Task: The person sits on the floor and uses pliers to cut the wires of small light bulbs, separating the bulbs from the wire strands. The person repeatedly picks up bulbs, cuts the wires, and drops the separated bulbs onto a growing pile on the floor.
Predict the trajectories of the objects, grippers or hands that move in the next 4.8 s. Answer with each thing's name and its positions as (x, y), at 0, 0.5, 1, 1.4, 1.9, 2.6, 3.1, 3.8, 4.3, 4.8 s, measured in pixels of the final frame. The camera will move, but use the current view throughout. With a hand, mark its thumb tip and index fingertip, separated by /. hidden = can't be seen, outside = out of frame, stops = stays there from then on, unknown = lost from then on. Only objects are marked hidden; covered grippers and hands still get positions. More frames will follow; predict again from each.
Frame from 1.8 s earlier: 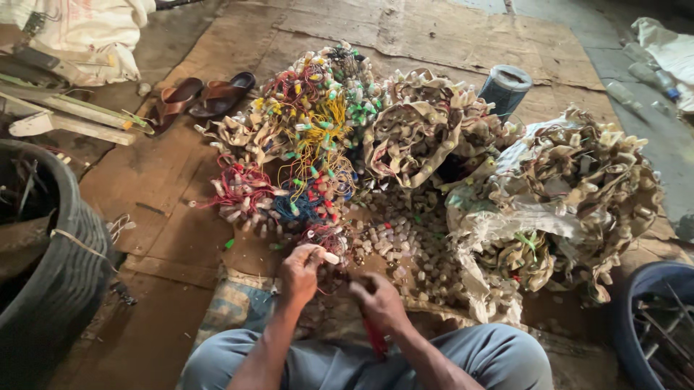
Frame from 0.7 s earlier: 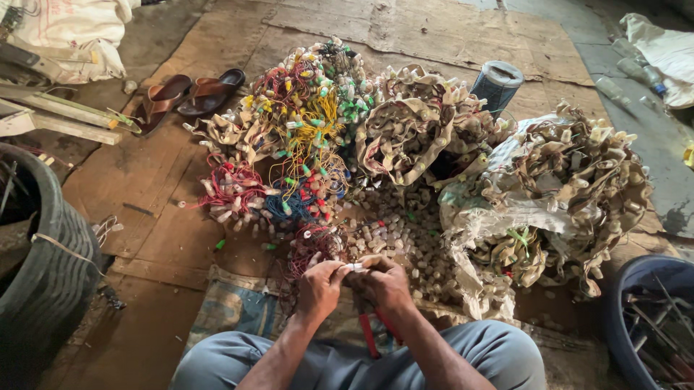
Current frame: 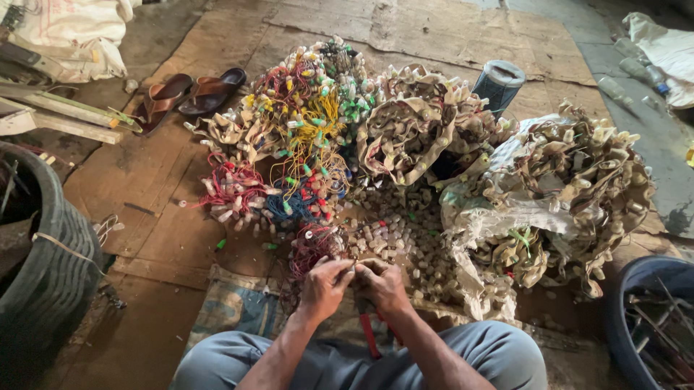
red-handled pliers: (372, 320) (372, 320) (372, 320) (359, 291) (341, 295) (343, 296) (342, 293) (372, 279) (366, 288) (369, 300)
left hand: (350, 271)/(347, 260) (347, 274)/(347, 263) (317, 256)/(317, 254) (308, 247)/(308, 245) (304, 251)/(311, 256) (314, 256)/(313, 254) (317, 255)/(315, 253) (322, 257)/(321, 253) (340, 269)/(340, 258) (329, 285)/(327, 282)
right hand: (360, 265)/(354, 269) (364, 263)/(358, 267) (364, 318)/(371, 322) (356, 317)/(359, 303) (348, 321)/(346, 309) (351, 320)/(348, 309) (339, 306)/(347, 310) (363, 277)/(366, 289) (361, 292)/(365, 301) (364, 296)/(371, 282)

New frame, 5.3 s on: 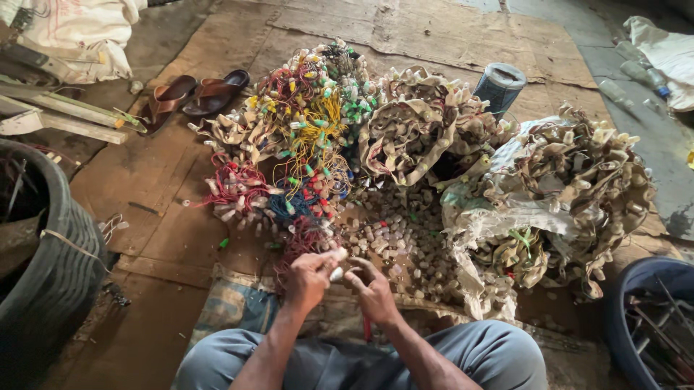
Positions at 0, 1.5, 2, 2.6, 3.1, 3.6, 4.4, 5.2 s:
red-handled pliers: (370, 314) (370, 314) (370, 314) (370, 314) (370, 314) (364, 300) (342, 284) (343, 287)
left hand: (332, 262)/(333, 254) (345, 279)/(345, 279) (345, 275)/(343, 275) (346, 274)/(345, 256) (351, 275)/(349, 263) (319, 248)/(318, 245) (312, 245)/(310, 241) (306, 249)/(307, 247)
right hand: (350, 275)/(350, 263) (361, 268)/(357, 264) (376, 266)/(373, 247) (362, 268)/(357, 264) (362, 268)/(358, 264) (369, 303)/(375, 305) (356, 314)/(345, 294) (358, 317)/(348, 298)

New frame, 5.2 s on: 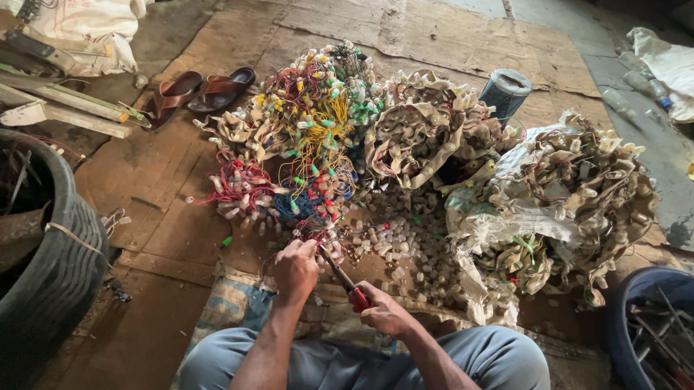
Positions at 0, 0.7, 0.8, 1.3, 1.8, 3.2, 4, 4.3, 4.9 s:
red-handled pliers: (351, 287) (353, 283) (352, 284) (366, 287) (362, 309) (362, 309) (362, 309) (362, 309) (351, 302)
left hand: (314, 249)/(314, 247) (319, 251)/(319, 246) (321, 250)/(320, 244) (301, 236)/(304, 234) (321, 245)/(325, 245) (349, 270)/(351, 265) (345, 267)/(344, 263) (355, 270)/(353, 261) (311, 239)/(311, 240)
right hand: (364, 318)/(354, 299) (358, 302)/(355, 291) (353, 299)/(352, 301) (361, 296)/(363, 299) (342, 287)/(342, 270) (368, 271)/(367, 263) (372, 261)/(368, 259) (369, 263)/(363, 263) (356, 310)/(359, 310)

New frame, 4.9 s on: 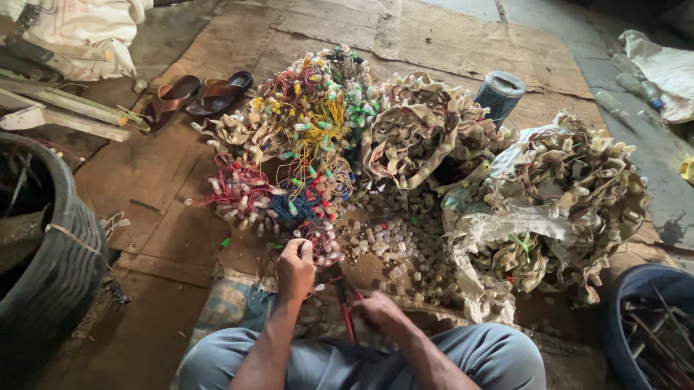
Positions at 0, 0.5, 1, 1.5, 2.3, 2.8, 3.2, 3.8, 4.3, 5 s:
red-handled pliers: (348, 303) (341, 291) (340, 290) (342, 289) (356, 282) (358, 297) stops
left hand: (308, 242)/(307, 243) (304, 238)/(304, 238) (311, 242)/(310, 243) (311, 245)/(311, 244) (295, 237)/(295, 231) (312, 289)/(308, 283) (315, 264)/(315, 261) (316, 254)/(311, 252) (303, 242)/(306, 242) (329, 258)/(331, 239)
right hand: (353, 312)/(356, 312) (351, 326)/(340, 306) (350, 324)/(340, 306) (351, 315)/(346, 299) (356, 299)/(355, 298) (361, 297)/(365, 299) (342, 290)/(344, 272) (345, 265)/(354, 247) (321, 280)/(324, 272) (348, 249)/(348, 264)

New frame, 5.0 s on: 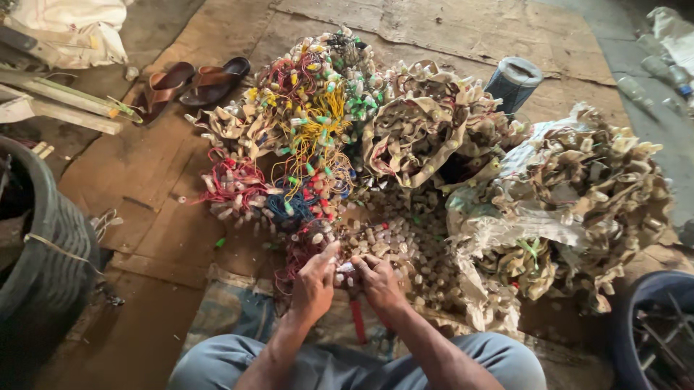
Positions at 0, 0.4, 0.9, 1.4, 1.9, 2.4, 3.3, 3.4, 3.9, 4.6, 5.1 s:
red-handled pliers: (362, 310) (362, 310) (362, 310) (362, 310) (362, 310) (362, 310) (345, 301) (345, 299) (346, 298) (356, 299) (368, 288)
left hand: (335, 268)/(338, 247) (345, 270)/(345, 263) (347, 271)/(348, 265) (349, 267)/(347, 266) (352, 271)/(350, 254) (341, 259)/(339, 258) (311, 238)/(311, 242) (312, 240)/(312, 243) (317, 244)/(317, 246) (327, 257)/(326, 250) (314, 242)/(312, 240)
right hand: (355, 258)/(354, 273) (360, 261)/(354, 259) (361, 264)/(357, 267) (364, 263)/(362, 256) (369, 259)/(363, 262) (368, 278)/(368, 280) (353, 336)/(345, 316) (351, 336)/(344, 316) (353, 333)/(345, 315) (364, 328)/(355, 310) (357, 291)/(362, 305)

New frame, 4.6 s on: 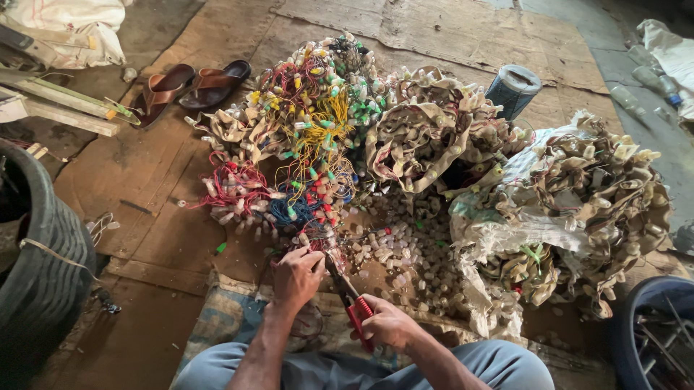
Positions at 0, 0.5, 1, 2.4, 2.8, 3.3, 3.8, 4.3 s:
red-handled pliers: (354, 302) (365, 291) (362, 291) (366, 318) stops
dark red wire strand with small bulbs: (320, 246) (321, 254) (314, 252) (309, 262) stops
left hand: (323, 261)/(322, 254) (310, 246)/(308, 244) (332, 276)/(325, 278) (347, 285)/(345, 278) (347, 283)/(344, 277) (346, 281)/(343, 273) (347, 286)/(346, 276) (349, 285)/(346, 270)
right hand: (362, 331)/(352, 313) (354, 294)/(360, 308) (359, 304)/(359, 306) (358, 281)/(355, 276) (360, 284)/(355, 278) (374, 279)/(371, 266) (360, 279)/(354, 279) (370, 271)/(365, 271)

